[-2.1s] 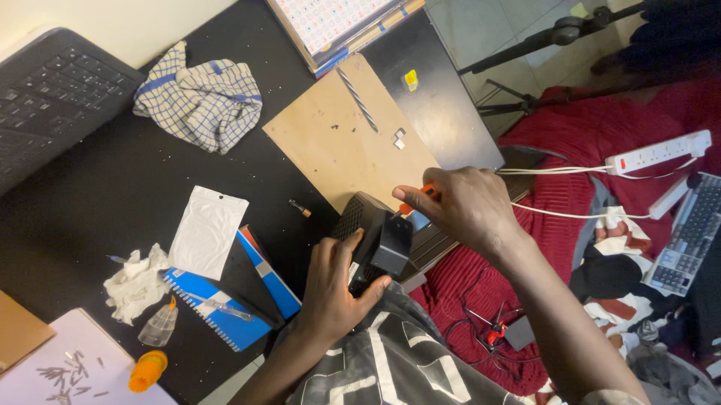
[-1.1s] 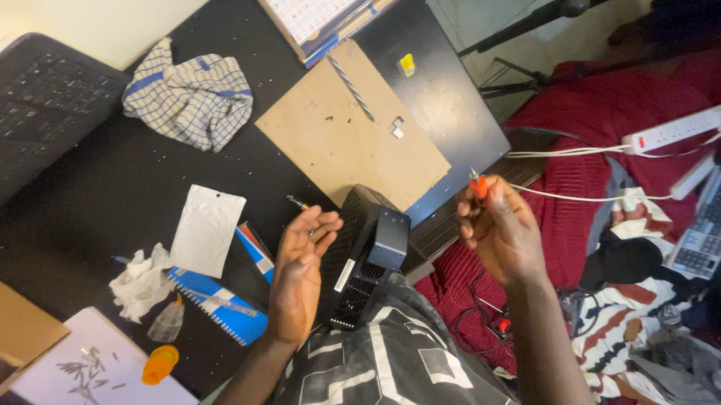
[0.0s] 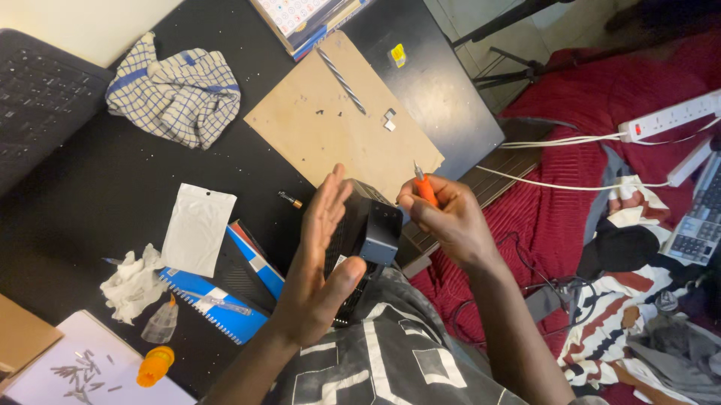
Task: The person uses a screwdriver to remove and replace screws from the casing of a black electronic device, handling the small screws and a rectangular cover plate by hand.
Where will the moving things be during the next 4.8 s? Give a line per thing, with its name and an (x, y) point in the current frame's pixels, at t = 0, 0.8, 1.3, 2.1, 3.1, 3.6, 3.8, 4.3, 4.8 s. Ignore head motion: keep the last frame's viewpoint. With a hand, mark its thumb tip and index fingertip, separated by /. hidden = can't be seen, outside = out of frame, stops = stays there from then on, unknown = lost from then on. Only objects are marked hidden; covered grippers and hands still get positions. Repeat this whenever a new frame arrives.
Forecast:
orange-handled screwdriver: (426, 190) (410, 194) (415, 194) (437, 204) (427, 204) (420, 199) (415, 193) (413, 190) (417, 195)
left hand: (360, 271)/(334, 177) (386, 254)/(384, 202) (395, 248)/(385, 208) (395, 254)/(380, 207) (391, 257)/(378, 207) (391, 258)/(380, 206) (391, 257)/(380, 206) (390, 255)/(379, 205) (390, 256)/(377, 201)
right hand: (407, 202)/(403, 202) (391, 215)/(388, 205) (393, 211)/(398, 211) (431, 213)/(428, 195) (427, 216)/(412, 199) (408, 203)/(412, 198) (402, 196)/(409, 191) (399, 192)/(420, 191) (409, 189)/(426, 193)

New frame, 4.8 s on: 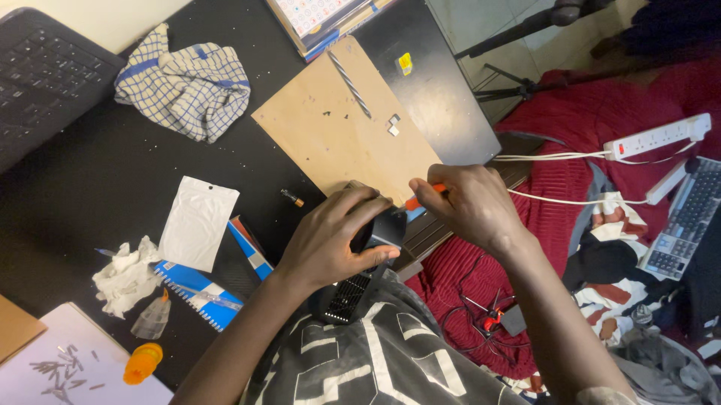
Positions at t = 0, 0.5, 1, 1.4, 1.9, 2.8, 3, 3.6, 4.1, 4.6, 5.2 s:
orange-handled screwdriver: (422, 198) (420, 199) (417, 202) (421, 203) (417, 201) (422, 196) (412, 195) (409, 188) stops
black vented electronic device: (363, 250) (365, 249) (365, 250) (366, 251) (350, 249) (350, 249) (350, 249) (358, 235) stops
left hand: (397, 257)/(384, 203) (397, 279)/(374, 195) (391, 270)/(374, 193) (394, 279)/(369, 194) (394, 365)/(339, 271) outside/(322, 334) (393, 388)/(345, 314) (379, 273)/(343, 206) stops
right hand: (415, 192)/(431, 196) (413, 195)/(434, 195) (412, 200)/(425, 195) (411, 198)/(427, 200) (415, 213)/(418, 194) (419, 207)/(421, 190) (414, 206)/(417, 185) (401, 197)/(410, 172) (406, 198)/(411, 171) (407, 194)/(416, 177) (402, 197)/(408, 177)

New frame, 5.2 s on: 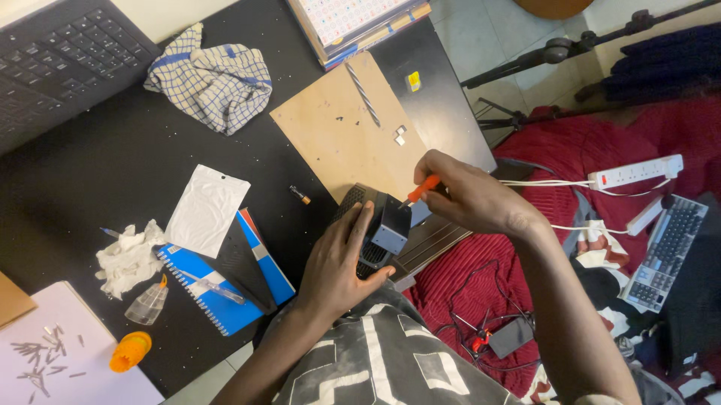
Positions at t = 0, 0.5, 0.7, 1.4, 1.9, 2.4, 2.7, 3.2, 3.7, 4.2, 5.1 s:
orange-handled screwdriver: (424, 188) (422, 189) (426, 192) (424, 193) (426, 195) (462, 199) (456, 211) (461, 213) (455, 211) stops
black vented electronic device: (373, 234) (372, 234) (373, 235) (372, 236) (371, 236) (364, 255) stops
left hand: (391, 272)/(365, 201) (390, 272)/(364, 201) (390, 272)/(366, 202) (392, 274)/(365, 204) (393, 278)/(364, 204) (339, 204)/(323, 172) (340, 123)/(341, 106) (337, 123)/(336, 122) (415, 182)/(413, 175) (419, 203)/(418, 206) (412, 203)/(410, 202)
right hand: (419, 197)/(424, 180) (422, 200)/(424, 182) (414, 189)/(431, 192) (420, 201)/(429, 183) (413, 186)/(429, 195) (476, 198)/(466, 205) (470, 213)/(460, 215) (472, 215)/(463, 217) (467, 212)/(458, 214) stops

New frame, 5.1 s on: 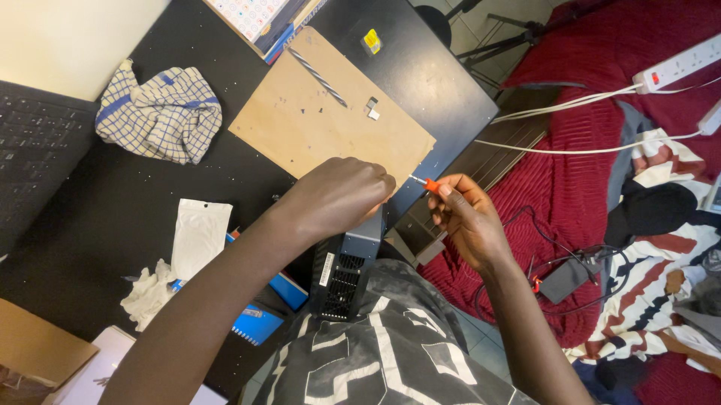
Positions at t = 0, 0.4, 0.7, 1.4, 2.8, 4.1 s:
orange-handled screwdriver: (434, 187) (442, 199) (439, 203) (434, 207) (406, 197) (397, 191)
left hand: (372, 196)/(371, 195) (372, 206)/(372, 204) (373, 200)/(369, 199) (368, 212)/(370, 211) (367, 214)/(374, 210) (357, 233)/(372, 210)
right hand: (445, 186)/(438, 190) (438, 204)/(442, 194) (434, 206)/(438, 198) (426, 215)/(430, 200) (410, 209)/(405, 191) (387, 194)/(399, 187)

